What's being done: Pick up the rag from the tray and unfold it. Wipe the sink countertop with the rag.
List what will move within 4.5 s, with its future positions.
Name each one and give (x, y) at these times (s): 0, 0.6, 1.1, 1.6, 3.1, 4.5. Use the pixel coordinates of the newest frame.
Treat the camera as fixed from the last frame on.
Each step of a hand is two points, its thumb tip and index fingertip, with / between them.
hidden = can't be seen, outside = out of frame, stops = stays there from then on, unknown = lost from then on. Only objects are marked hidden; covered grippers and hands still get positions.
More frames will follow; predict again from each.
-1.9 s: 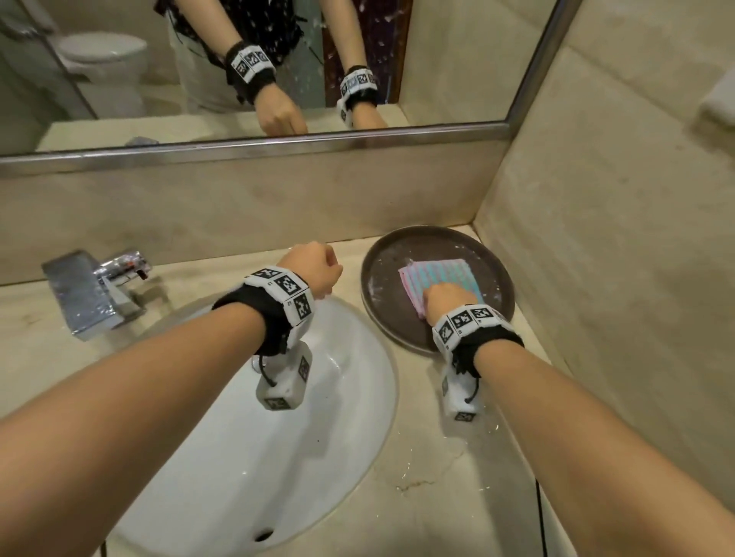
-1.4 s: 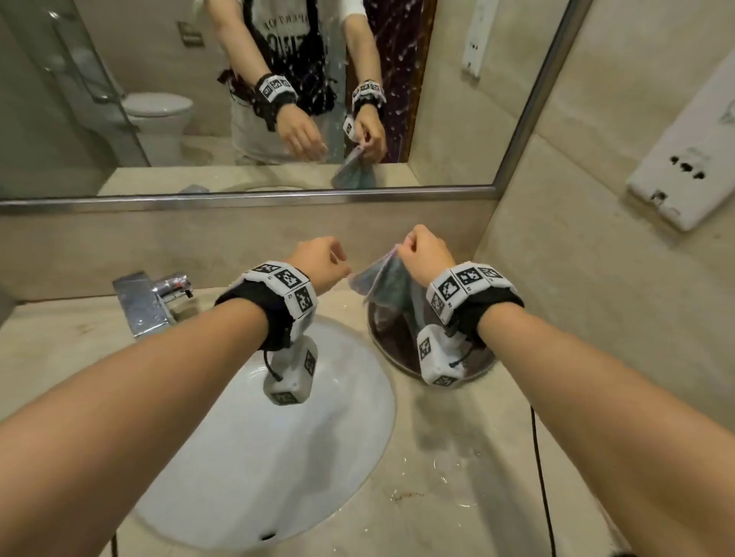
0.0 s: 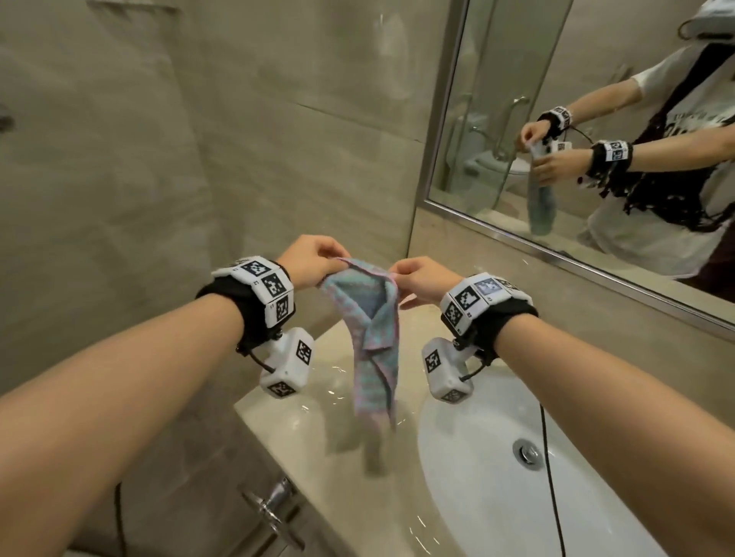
blue and pink striped rag: (370, 327) (372, 388) (381, 387) (401, 354) (404, 328) (343, 428)
left hand: (341, 262)/(347, 258) (340, 359)/(338, 363) (369, 403)/(367, 373) (381, 369)/(389, 328) (376, 347)/(390, 311) (324, 448)/(327, 407)
right hand: (386, 277)/(385, 286) (403, 359)/(409, 369) (395, 412)/(406, 364) (407, 371)/(430, 334) (408, 346)/(432, 320) (345, 460)/(357, 414)

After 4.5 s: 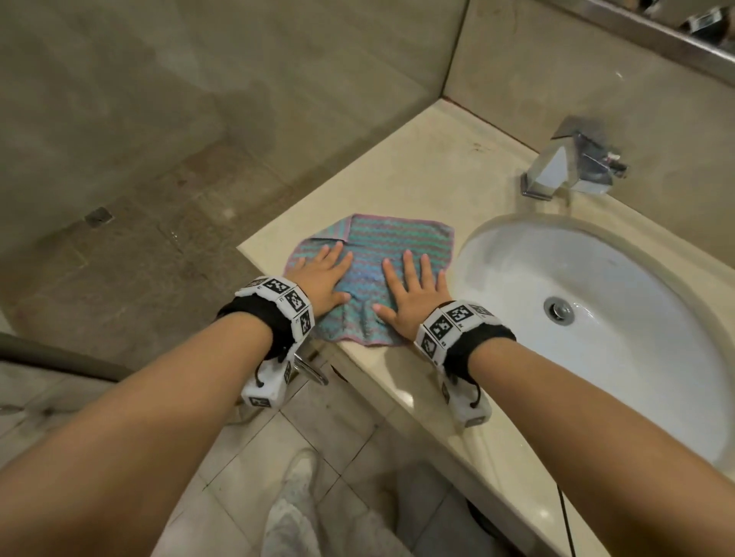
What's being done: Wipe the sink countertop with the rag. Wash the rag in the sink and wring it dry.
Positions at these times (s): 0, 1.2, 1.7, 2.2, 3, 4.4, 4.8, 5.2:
blue and pink striped rag: (370, 273) (356, 276) (461, 386) outside outside outside outside (711, 523)
left hand: (349, 293)/(349, 252) (336, 308)/(342, 255) (449, 411)/(457, 349) outside/(676, 522) outside outside outside (658, 458)/(674, 456)
right hand: (373, 305)/(385, 261) (352, 318)/(371, 278) (466, 436)/(488, 388) outside outside outside outside outside

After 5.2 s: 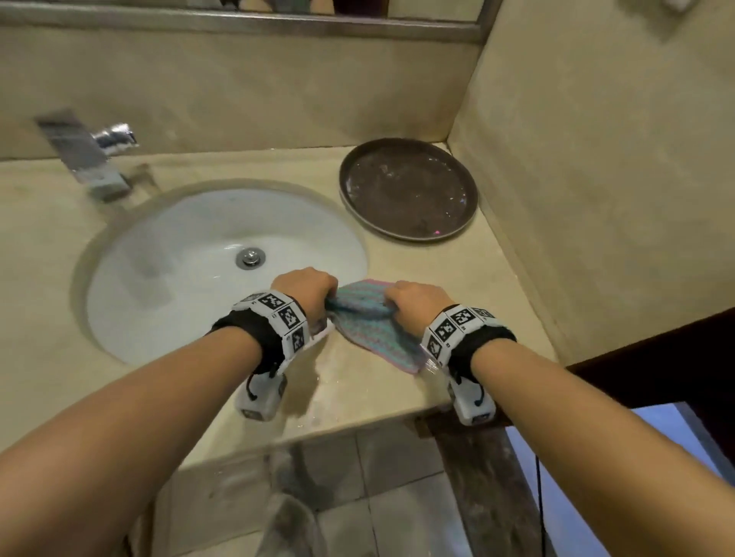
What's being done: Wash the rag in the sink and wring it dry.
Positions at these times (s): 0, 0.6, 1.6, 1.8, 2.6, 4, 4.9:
blue and pink striped rag: (370, 318) (276, 114) (214, 162) (228, 163) (270, 130) (174, 149) (150, 167)
left hand: (319, 313)/(330, 301) (244, 134)/(243, 116) (205, 196)/(204, 163) (214, 193)/(212, 164) (261, 141)/(260, 134) (174, 162)/(170, 169) (163, 193)/(124, 158)
right hand: (395, 301)/(390, 300) (306, 133)/(313, 116) (243, 180)/(227, 162) (261, 176)/(258, 158) (265, 92)/(258, 90) (165, 139)/(176, 145) (165, 190)/(159, 162)

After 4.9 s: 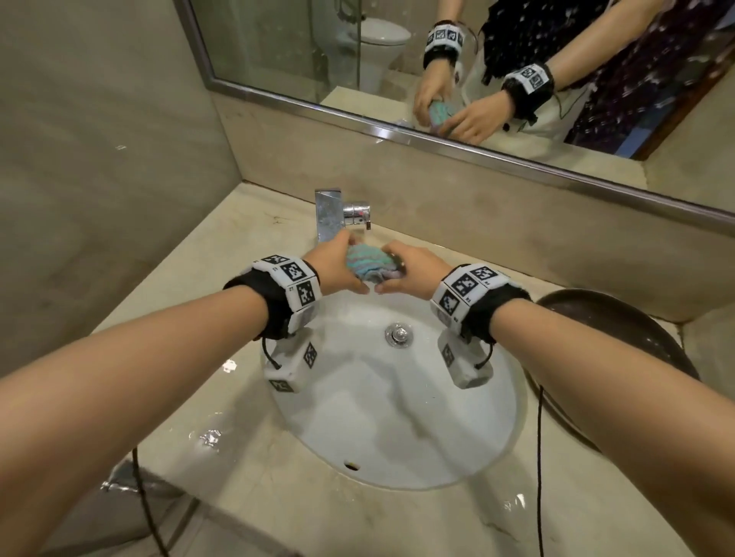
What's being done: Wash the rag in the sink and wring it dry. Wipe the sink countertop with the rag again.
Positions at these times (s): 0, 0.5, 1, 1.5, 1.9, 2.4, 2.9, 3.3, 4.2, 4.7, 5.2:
blue and pink striped rag: (372, 263) (273, 239) (190, 260) (169, 190) (199, 311) (213, 296) (236, 250) (266, 211) (256, 227) (192, 312) (147, 375)
left hand: (372, 290)/(358, 247) (264, 248)/(256, 227) (186, 238)/(184, 217) (109, 181)/(117, 169) (140, 306)/(158, 308) (195, 317)/(207, 306) (227, 276)/(235, 259) (255, 227)/(266, 219) (237, 240)/(252, 232) (171, 339)/(186, 318) (129, 416)/(146, 386)
right hand: (374, 288)/(379, 257) (295, 238)/(313, 242) (172, 214)/(183, 205) (219, 143)/(212, 138) (243, 301)/(246, 309) (234, 318)/(244, 298) (257, 270)/(266, 253) (289, 239)/(293, 218) (277, 261)/(279, 235) (226, 346)/(222, 313) (191, 408)/(185, 371)

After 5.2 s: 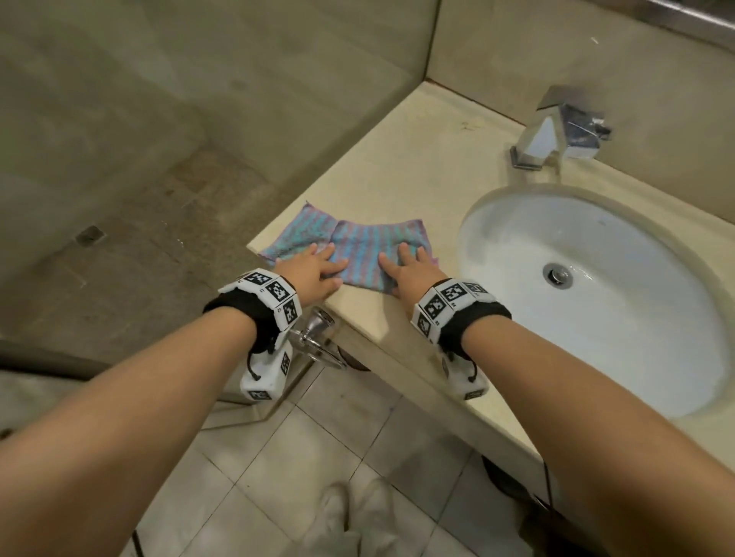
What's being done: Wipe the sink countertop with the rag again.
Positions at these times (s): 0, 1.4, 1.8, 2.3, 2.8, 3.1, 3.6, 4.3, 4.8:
blue and pink striped rag: (354, 247) (549, 409) (715, 478) outside outside outside outside outside outside
left hand: (341, 279)/(346, 258) (535, 452)/(528, 414) (695, 521)/(681, 480) outside outside outside outside outside outside
right hand: (390, 286)/(381, 253) (595, 483)/(570, 426) outside/(734, 492) outside outside outside outside outside outside

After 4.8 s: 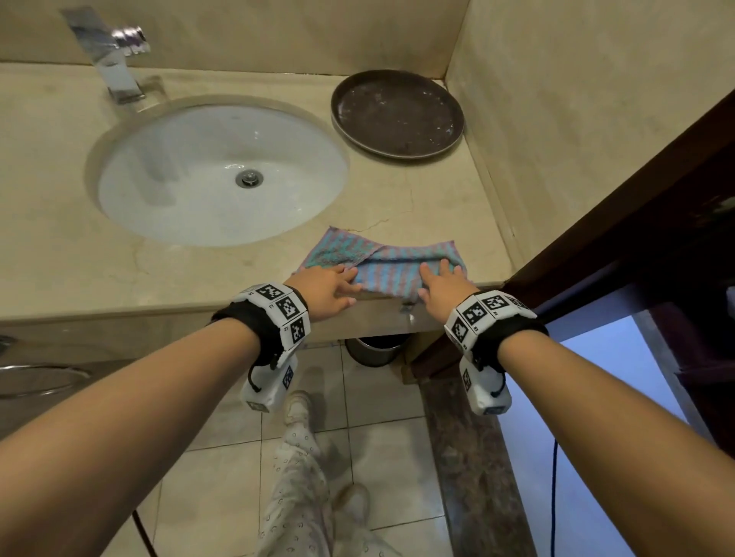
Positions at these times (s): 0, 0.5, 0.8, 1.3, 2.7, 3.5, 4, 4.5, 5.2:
blue and pink striped rag: (384, 263) (431, 229) (431, 199) (351, 152) (278, 86) (215, 87) (275, 89) (291, 93) (285, 129)
left hand: (355, 296)/(363, 283) (404, 247)/(410, 248) (400, 205)/(409, 205) (315, 126)/(328, 136) (272, 95)/(271, 82) (211, 103)/(204, 84) (265, 106)/(265, 90) (261, 108)/(278, 100) (252, 129)/(260, 139)
right hand: (421, 288)/(423, 264) (463, 265)/(471, 231) (460, 234)/(465, 204) (373, 157)/(374, 161) (301, 94)/(300, 87) (240, 94)/(230, 88) (295, 109)/(293, 92) (316, 98)/(311, 105) (314, 115)/(308, 123)

